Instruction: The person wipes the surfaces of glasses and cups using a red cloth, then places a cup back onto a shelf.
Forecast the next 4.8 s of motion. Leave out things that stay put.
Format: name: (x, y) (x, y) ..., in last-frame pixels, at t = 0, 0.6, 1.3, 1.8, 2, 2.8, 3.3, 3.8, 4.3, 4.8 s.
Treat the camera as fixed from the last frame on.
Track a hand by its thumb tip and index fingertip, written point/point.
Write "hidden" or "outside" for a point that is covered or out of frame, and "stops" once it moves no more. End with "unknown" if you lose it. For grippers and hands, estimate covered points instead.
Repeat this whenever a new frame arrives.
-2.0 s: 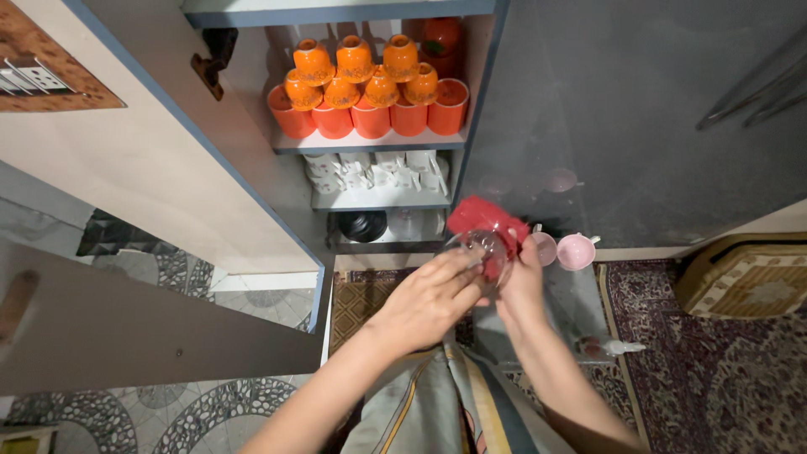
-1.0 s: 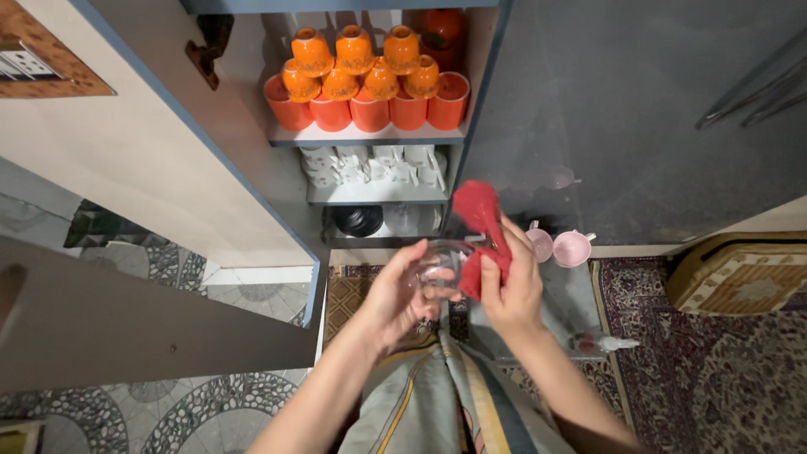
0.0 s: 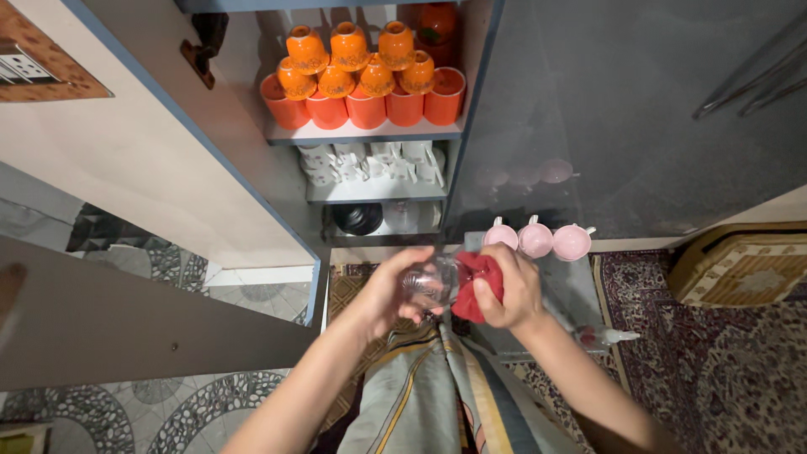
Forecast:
clear stemmed glass: (431, 281) (440, 267) (449, 287) (409, 264) (419, 263) (425, 275) (429, 265) (424, 298) (421, 266) (437, 297)
red cloth: (477, 285) (484, 282) (495, 291) (435, 287) (446, 288) (431, 312) (425, 312) (454, 296) (445, 268) (432, 261)
left hand: (424, 248)/(433, 269) (410, 238)/(440, 251) (439, 293)/(424, 248) (417, 249)/(400, 238) (435, 261)/(417, 238) (438, 254)/(428, 240) (447, 255)/(415, 237) (415, 284)/(440, 250) (419, 245)/(406, 260) (408, 234)/(425, 245)
right hand: (479, 279)/(483, 255) (491, 275)/(498, 254) (487, 270)/(465, 280) (451, 288)/(465, 243) (449, 311)/(439, 268) (443, 313)/(421, 292) (429, 318)/(429, 277) (451, 290)/(419, 292) (443, 283)/(447, 233) (430, 261)/(438, 219)

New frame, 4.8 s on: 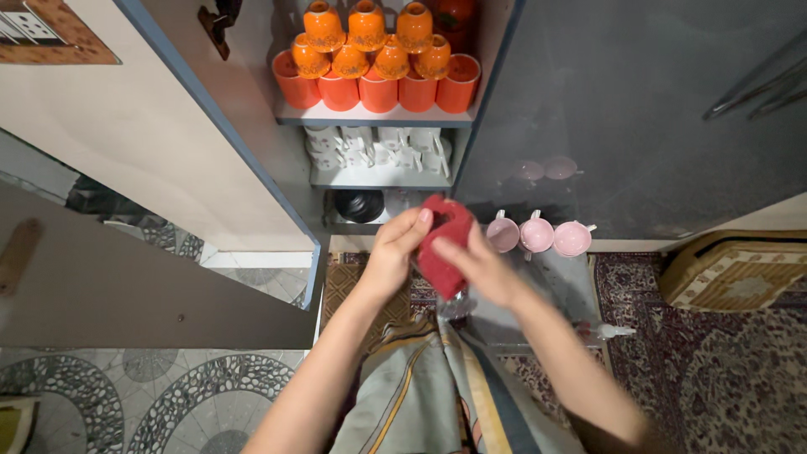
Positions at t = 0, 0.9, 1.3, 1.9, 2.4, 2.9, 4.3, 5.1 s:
clear stemmed glass: (449, 280) (450, 277) (456, 259) (475, 275) (454, 260) (483, 272) (472, 252) (480, 279)
red cloth: (444, 245) (471, 263) (465, 278) (494, 271) (468, 242) (492, 277) (479, 275) (487, 247)
left hand: (423, 216)/(439, 227) (436, 221)/(439, 246) (450, 246)/(450, 262) (450, 222)/(456, 247) (462, 224)/(468, 239) (475, 229)/(459, 252) (467, 222)/(464, 242) (460, 222)/(471, 248)
right hand: (443, 244)/(452, 203) (471, 247)/(446, 233) (457, 292)/(470, 239) (499, 271)/(459, 244) (453, 289)/(475, 229) (501, 287)/(460, 251) (460, 285)/(457, 266) (468, 236)/(465, 258)

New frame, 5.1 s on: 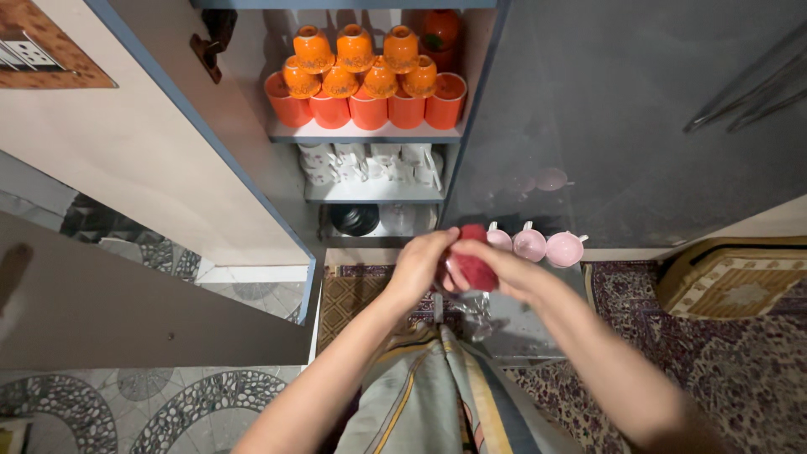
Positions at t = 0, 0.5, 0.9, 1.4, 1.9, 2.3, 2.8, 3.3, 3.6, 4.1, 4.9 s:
clear stemmed glass: (467, 290) (479, 270) (469, 263) (438, 236) (393, 212) (396, 183) (403, 165) (423, 182) (418, 190) (409, 191) (419, 186)
red cloth: (473, 259) (491, 300) (495, 269) (485, 224) (446, 207) (440, 169) (453, 165) (458, 172) (451, 184) (423, 173) (454, 170)
left hand: (446, 235)/(457, 260) (473, 247)/(472, 265) (444, 230)/(453, 244) (457, 242)/(456, 256) (365, 201)/(384, 214) (415, 213)/(399, 142) (405, 185)/(413, 134) (421, 216)/(422, 155) (405, 214)/(419, 164) (419, 217)/(407, 166) (438, 218)/(417, 166)
right hand: (454, 248)/(451, 270) (482, 302)/(467, 292) (502, 279)/(501, 249) (492, 212)/(472, 218) (440, 195)/(438, 201) (425, 154)/(440, 147) (441, 146)/(444, 146) (456, 154)/(450, 157) (445, 159)/(443, 169) (430, 196)/(427, 149) (445, 174)/(461, 150)

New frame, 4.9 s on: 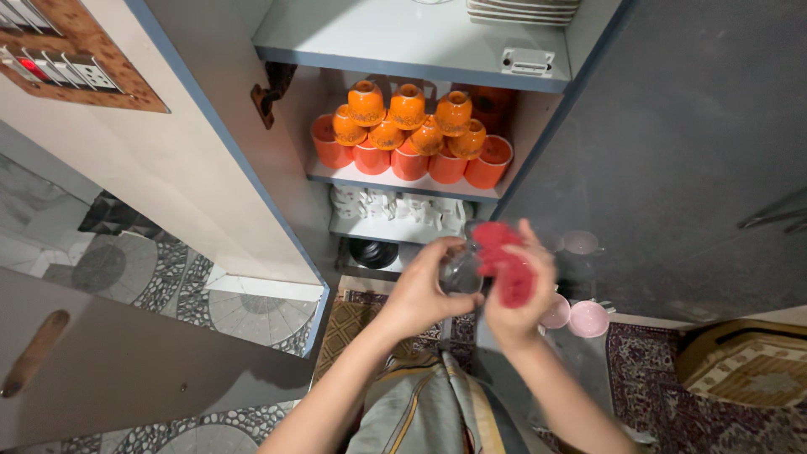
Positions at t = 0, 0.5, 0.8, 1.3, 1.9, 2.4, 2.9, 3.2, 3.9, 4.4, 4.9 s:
clear stemmed glass: (462, 267) (481, 261) (476, 254) (460, 267) (451, 247) (457, 242) (452, 259) (458, 256) (472, 344) (433, 283) (468, 333)
red cloth: (503, 261) (478, 261) (471, 251) (483, 243) (486, 215) (496, 216) (458, 268) (470, 253) (457, 324) (448, 284) (462, 327)
left hand: (476, 302)/(460, 241) (487, 314)/(431, 212) (489, 299)/(420, 205) (448, 279)/(467, 246) (430, 259)/(417, 231) (465, 263)/(425, 226) (409, 238)/(434, 254) (433, 268)/(422, 247) (470, 276)/(468, 277) (427, 242)/(416, 259) (452, 279)/(440, 280)
right hand: (492, 262)/(514, 243) (468, 262)/(474, 232) (463, 245)/(465, 223) (492, 228)/(474, 214) (494, 208)/(490, 201) (504, 207)/(500, 197) (437, 290)/(450, 247) (474, 253)/(470, 244) (473, 301)/(438, 310) (435, 311)/(456, 260) (483, 307)/(438, 313)

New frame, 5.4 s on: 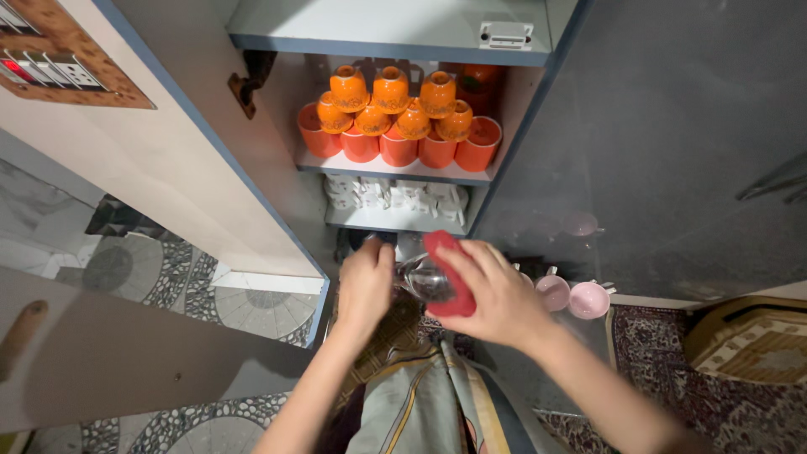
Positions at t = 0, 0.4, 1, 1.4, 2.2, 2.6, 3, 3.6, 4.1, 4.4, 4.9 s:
clear stemmed glass: (426, 276) (429, 260) (458, 252) (452, 262) (441, 253) (440, 252) (437, 251) (398, 204) outside outside outside
red cloth: (450, 274) (469, 276) (490, 264) (464, 290) (455, 277) (452, 277) (462, 267) (440, 247) outside (395, 1) (402, 1)
left hand: (386, 242)/(384, 253) (381, 248)/(386, 254) (410, 222)/(436, 227) (436, 224)/(444, 226) (436, 228)/(449, 243) (429, 235)/(437, 244) (428, 239)/(437, 234) (398, 194)/(413, 190) outside outside outside
right hand: (438, 316)/(445, 249) (484, 272)/(466, 260) (502, 258)/(489, 252) (458, 292)/(460, 274) (452, 280)/(458, 255) (450, 276)/(449, 258) (449, 276)/(450, 256) (457, 262)/(430, 230) (409, 11)/outside (394, 17)/(405, 6) (400, 24)/(409, 8)

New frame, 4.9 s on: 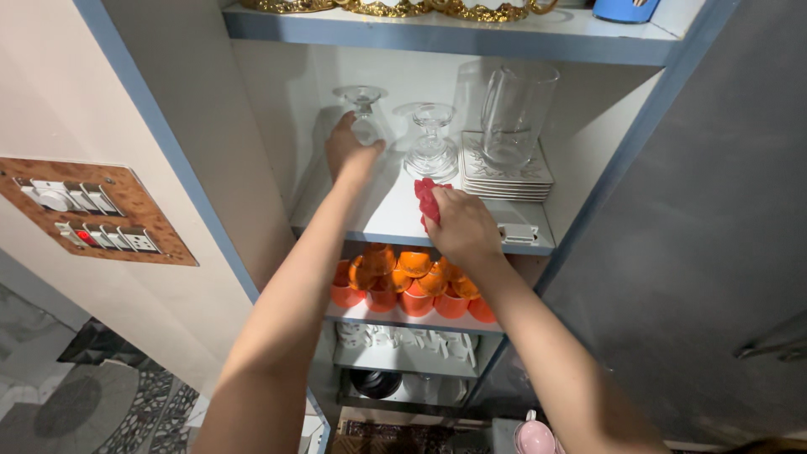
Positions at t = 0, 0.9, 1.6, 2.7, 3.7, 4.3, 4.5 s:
red cloth: (429, 201) (429, 192) outside outside outside outside outside
left hand: (382, 144)/(351, 115) (399, 205)/(375, 185) (354, 196)/(329, 178) outside outside outside outside
right hand: (427, 217)/(435, 205) (425, 206)/(435, 192) outside/(596, 439) outside/(562, 452) outside outside outside

